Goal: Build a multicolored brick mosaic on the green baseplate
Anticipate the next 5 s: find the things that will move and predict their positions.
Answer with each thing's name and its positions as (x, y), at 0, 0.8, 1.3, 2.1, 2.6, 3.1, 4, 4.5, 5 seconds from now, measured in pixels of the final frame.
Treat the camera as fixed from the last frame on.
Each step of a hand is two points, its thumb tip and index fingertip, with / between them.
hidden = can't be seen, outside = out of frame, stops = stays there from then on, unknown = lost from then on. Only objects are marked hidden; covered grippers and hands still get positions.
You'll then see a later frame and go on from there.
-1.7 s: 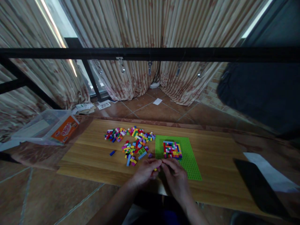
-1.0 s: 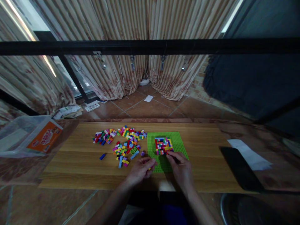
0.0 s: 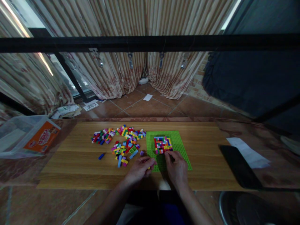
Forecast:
left hand: (156, 159)/(154, 165) (156, 158)/(156, 165) (148, 152)/(150, 160) (153, 160)/(153, 161) (154, 158)/(155, 161) stops
right hand: (167, 153)/(165, 153) (165, 150)/(164, 152) (155, 165)/(150, 161) (153, 163)/(150, 162) (169, 153)/(168, 154) (165, 150)/(166, 152) stops

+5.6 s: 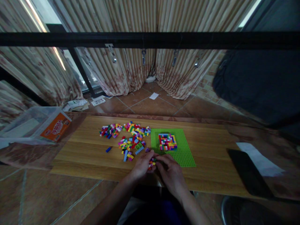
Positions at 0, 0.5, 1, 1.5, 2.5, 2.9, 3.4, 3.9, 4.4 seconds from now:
handful of small multicolored bricks: (152, 164) (153, 165) (154, 166) (154, 165) (154, 165) (155, 164) (149, 162) (148, 158) (147, 159)
left hand: (155, 149)/(158, 157) (159, 155)/(158, 160) (161, 156)/(157, 162) (162, 156)/(161, 161) (162, 156)/(161, 162) (161, 156)/(161, 162) (152, 150)/(156, 154) (144, 148)/(153, 146) (144, 149)/(155, 148)
right hand: (158, 163)/(153, 158) (160, 161)/(156, 158) (163, 160)/(159, 158) (175, 150)/(174, 150) (174, 148)/(173, 149) (174, 147)/(172, 148) (169, 154)/(166, 154) (154, 164)/(150, 162) (150, 164)/(147, 165)

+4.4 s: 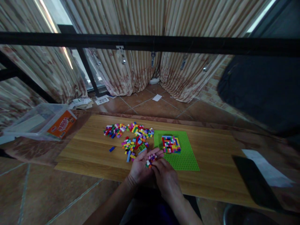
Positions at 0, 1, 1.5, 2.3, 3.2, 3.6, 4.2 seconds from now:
right hand: (154, 166)/(150, 167) (157, 170)/(152, 168) (181, 157)/(179, 155) (180, 151)/(177, 149) (180, 152)/(175, 150) (179, 152)/(175, 149) (179, 150)/(178, 148)

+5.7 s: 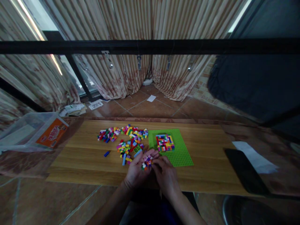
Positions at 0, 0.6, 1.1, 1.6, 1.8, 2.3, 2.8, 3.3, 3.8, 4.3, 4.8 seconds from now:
small yellow brick: hidden (173, 152) (172, 148) (172, 146) (172, 146) (172, 146) hidden hidden hidden hidden hidden
small white brick: hidden hidden hidden hidden hidden hidden hidden hidden (169, 154) (175, 148) (173, 146)
right hand: (154, 165)/(151, 164) (175, 154)/(173, 154) (174, 149)/(171, 148) (175, 148)/(173, 146) (174, 148)/(173, 146) (174, 147)/(173, 147) (159, 159)/(153, 158) (155, 161)/(150, 161) (171, 155)/(169, 153) (176, 150)/(174, 148) (175, 149)/(173, 148)

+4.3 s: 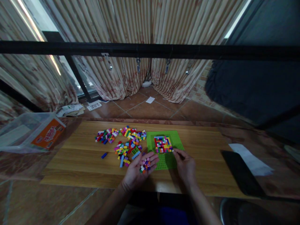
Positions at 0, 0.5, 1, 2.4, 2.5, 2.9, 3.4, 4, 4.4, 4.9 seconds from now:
green baseplate with brick mosaic: (167, 149) (167, 149) (167, 149) (176, 145) (175, 147) (166, 159) stops
left hand: (142, 154)/(153, 153) (142, 154)/(153, 153) (142, 154)/(153, 154) (141, 155)/(150, 155) (140, 155)/(150, 155) (136, 154)/(146, 152) (136, 153)/(147, 152) (138, 154)/(149, 154) stops
right hand: (174, 152)/(172, 150) (173, 150)/(171, 149) (174, 148)/(172, 148) (175, 149)/(175, 134) (178, 153)/(173, 136) (173, 167)/(160, 149) (145, 167)/(141, 167) (161, 153)/(158, 151) (162, 147)/(157, 146) (159, 148)/(152, 146)

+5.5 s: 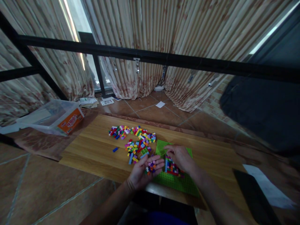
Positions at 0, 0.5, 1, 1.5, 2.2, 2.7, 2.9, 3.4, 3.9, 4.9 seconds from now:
right hand: (169, 152)/(162, 151) (160, 162)/(153, 161) (155, 163)/(149, 163) (173, 157)/(170, 157) (170, 153)/(168, 155) (169, 153)/(167, 155) (169, 153)/(166, 154) (166, 163)/(161, 162) (154, 167)/(151, 167) (175, 155)/(173, 154)

